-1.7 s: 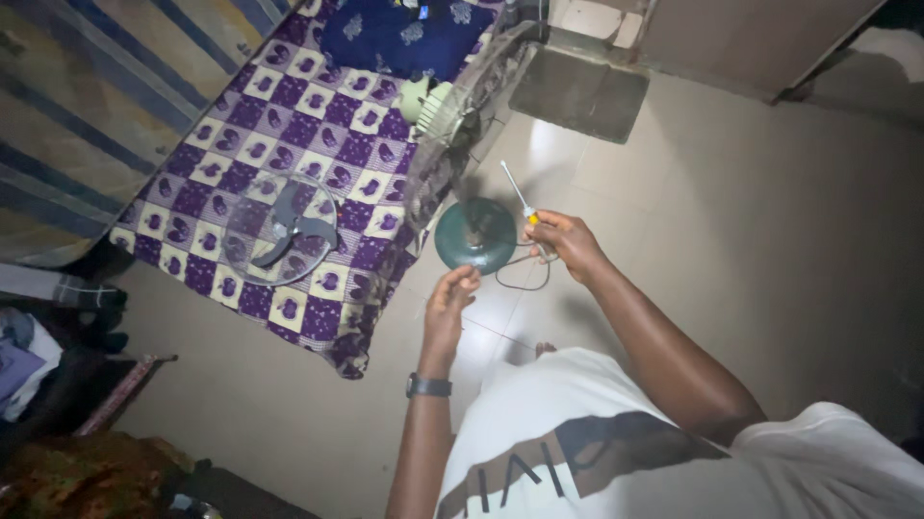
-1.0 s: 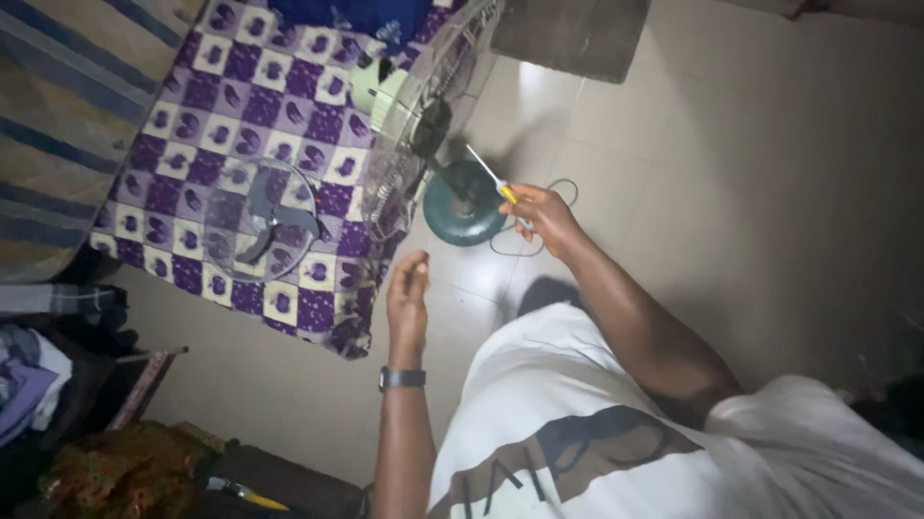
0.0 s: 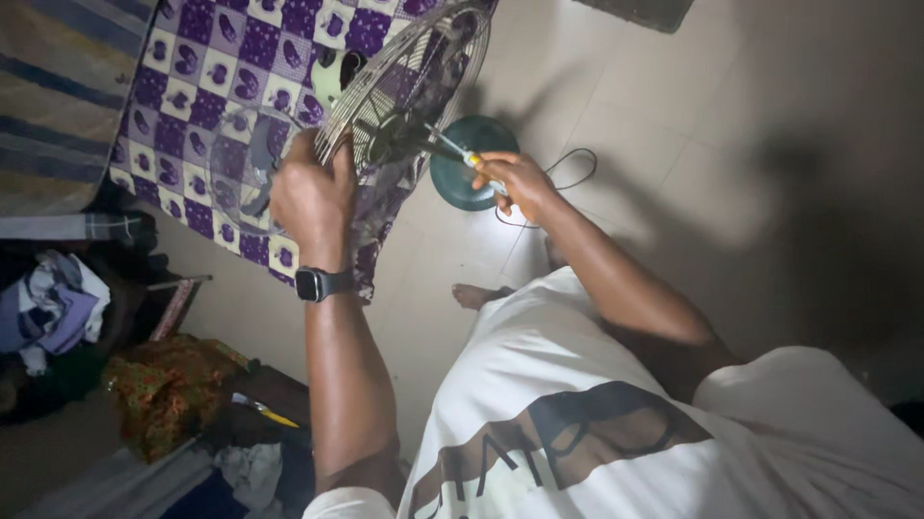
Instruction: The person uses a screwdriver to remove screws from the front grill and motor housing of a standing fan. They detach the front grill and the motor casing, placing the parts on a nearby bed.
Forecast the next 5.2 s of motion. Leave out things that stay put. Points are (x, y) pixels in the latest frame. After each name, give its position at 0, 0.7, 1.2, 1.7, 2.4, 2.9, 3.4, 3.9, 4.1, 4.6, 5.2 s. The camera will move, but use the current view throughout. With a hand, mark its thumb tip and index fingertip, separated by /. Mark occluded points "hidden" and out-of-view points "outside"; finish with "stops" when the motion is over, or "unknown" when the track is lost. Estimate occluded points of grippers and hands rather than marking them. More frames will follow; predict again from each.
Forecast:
yellow and white screwdriver: (469, 157) (462, 153) (467, 159) (455, 160) (454, 154) (453, 155) (456, 152) (458, 148) (457, 145) (458, 155) (452, 166)
round wire fan grill with open center: (397, 127) (378, 135) (380, 127) (379, 129) (377, 132) (376, 134) (396, 127) (396, 121) (399, 123) (400, 112) (403, 132)
left hand: (345, 134)/(311, 129) (357, 119)/(317, 128) (378, 116)/(335, 119) (355, 133)/(329, 102) (342, 145)/(329, 122) (340, 146)/(312, 114) (350, 151)/(324, 124) (352, 149)/(329, 117) (350, 151)/(324, 117) (350, 159)/(326, 114) (327, 200)/(338, 138)
right hand: (482, 162)/(473, 162) (469, 157)/(466, 158) (479, 167)/(472, 161) (473, 168)/(464, 162) (469, 152)/(460, 151) (470, 153)/(460, 152) (477, 147)/(466, 148) (479, 143)/(468, 143) (479, 142)/(468, 142) (473, 147)/(464, 162) (467, 165)/(457, 171)

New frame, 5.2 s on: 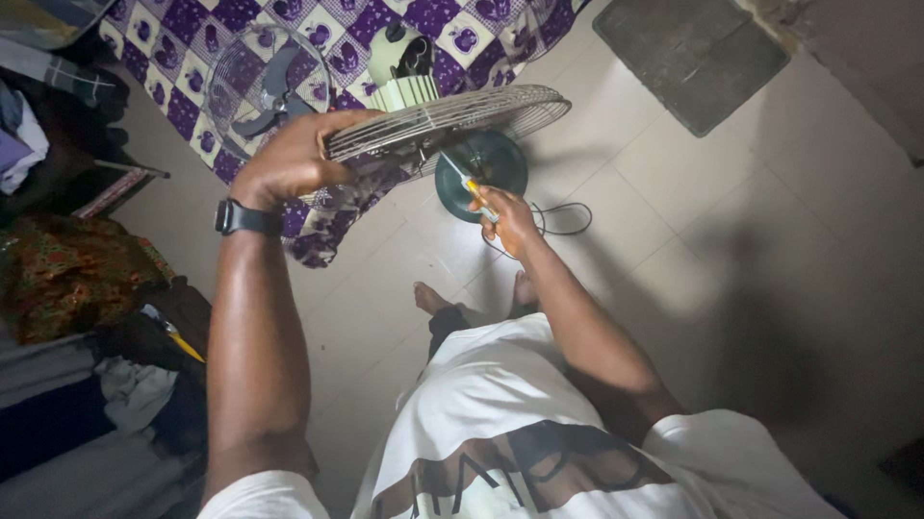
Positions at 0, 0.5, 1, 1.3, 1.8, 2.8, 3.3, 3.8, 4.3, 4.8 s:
left hand: (349, 180)/(383, 124) (358, 180)/(386, 121) (379, 177)/(389, 116) (381, 181)/(391, 115) (373, 180)/(386, 115) (364, 176)/(386, 112) (358, 172)/(384, 113) (364, 178)/(386, 112) (370, 183)/(390, 123) (370, 195)/(400, 130)
right hand: (486, 189)/(473, 190) (472, 201)/(465, 196) (469, 196)/(461, 194) (472, 195)/(465, 191) (473, 191)/(466, 186) (477, 190)/(469, 192) (477, 194)/(470, 193) (475, 188)/(453, 202) (463, 191)/(463, 184) (461, 192)/(454, 192)

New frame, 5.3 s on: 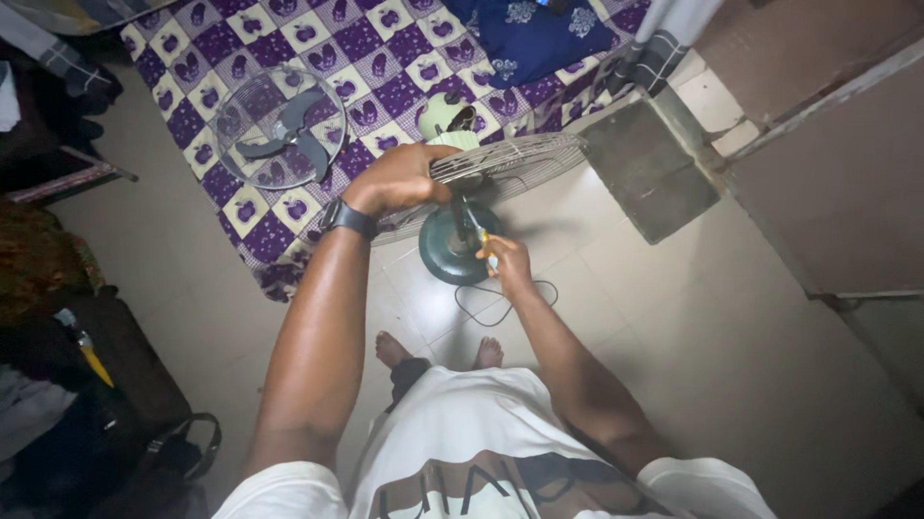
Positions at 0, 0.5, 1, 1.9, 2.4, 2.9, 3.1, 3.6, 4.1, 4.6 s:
round wire fan grill with open center: (488, 170) (491, 170) (491, 170) (503, 165) stops

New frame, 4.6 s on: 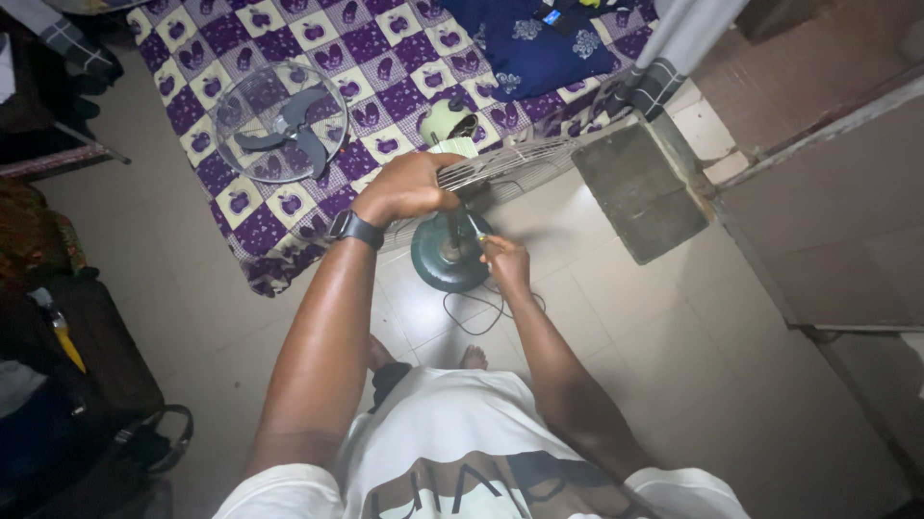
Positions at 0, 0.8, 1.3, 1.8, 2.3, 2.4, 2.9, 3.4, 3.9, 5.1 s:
yellow and white screwdriver: (481, 238) (479, 236) (479, 239) (480, 241) (482, 245) (483, 241) (477, 258) (480, 257) (483, 255) (483, 241)
round wire fan grill with open center: (500, 166) (499, 167) (496, 168) (495, 168) (480, 168) (482, 165) (477, 169) (488, 178) (491, 180) (497, 173)
right hand: (483, 238)/(479, 243) (487, 239)/(480, 255) (484, 238)/(477, 251) (487, 239)/(478, 250) (490, 240)/(480, 250) (483, 244)/(480, 248) (483, 253)/(472, 261) (488, 254)/(474, 258) (490, 246)/(478, 253) (492, 249)/(486, 242)

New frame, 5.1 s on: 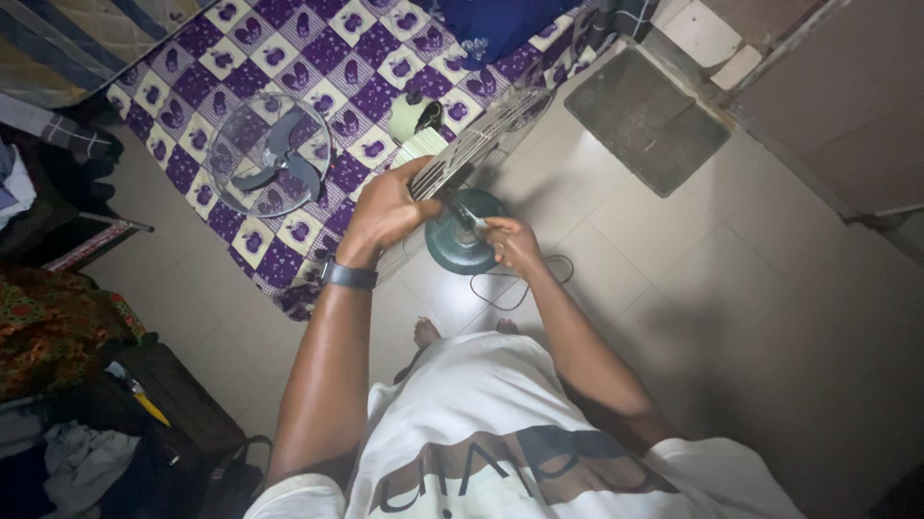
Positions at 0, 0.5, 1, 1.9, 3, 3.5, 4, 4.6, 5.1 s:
yellow and white screwdriver: (481, 225) (484, 223) (490, 221) (536, 265) (329, 334) (274, 321) (230, 262) (226, 225) (264, 216)
round wire fan grill with open center: (459, 163) (461, 167) (458, 168) (473, 232) (190, 358) (121, 338) (84, 282) (85, 249) (120, 210)
left hand: (437, 213)/(437, 160) (456, 213)/(440, 164) (448, 214)/(436, 164) (404, 271)/(412, 225) (111, 453)/(98, 403) (9, 446)/(13, 398) outside (27, 300)/(29, 286) (77, 246)/(85, 240)
right hand: (491, 231)/(485, 225) (493, 224)/(485, 229) (498, 229)/(493, 221) (548, 275)/(546, 264) (334, 342)/(331, 328) (278, 329)/(278, 317) (232, 270)/(236, 260) (227, 229)/(232, 222) (261, 218)/(263, 221)

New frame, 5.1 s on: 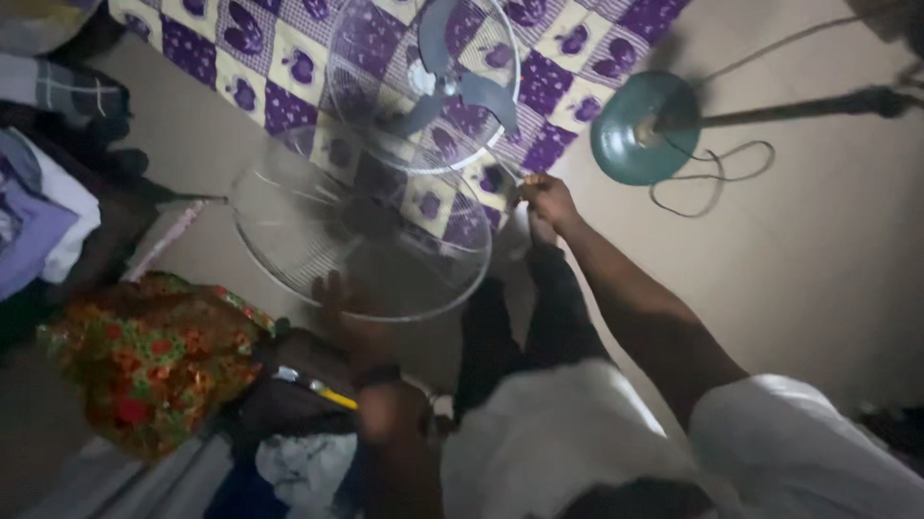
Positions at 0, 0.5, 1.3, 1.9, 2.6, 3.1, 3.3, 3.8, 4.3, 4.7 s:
yellow and white screwdriver: (524, 179) (508, 163) (587, 157) (583, 71) (636, 124) (804, 243) (894, 305) outside outside outside
round wire fan grill with open center: (367, 221) (388, 187) (485, 87) outside stops
left hand: (346, 290)/(337, 275) (369, 265)/(361, 242) (453, 151)/(450, 129) (553, 108)/(554, 105) (645, 146)/(642, 128) (730, 367)/(717, 321) (801, 432)/(778, 376) outside outside outside
right hand: (524, 183)/(521, 185) (505, 166)/(509, 171) (569, 154)/(562, 149) (594, 40)/(588, 56) (637, 114)/(630, 125) (782, 278)/(765, 253) (867, 336)/(850, 303) outside outside outside

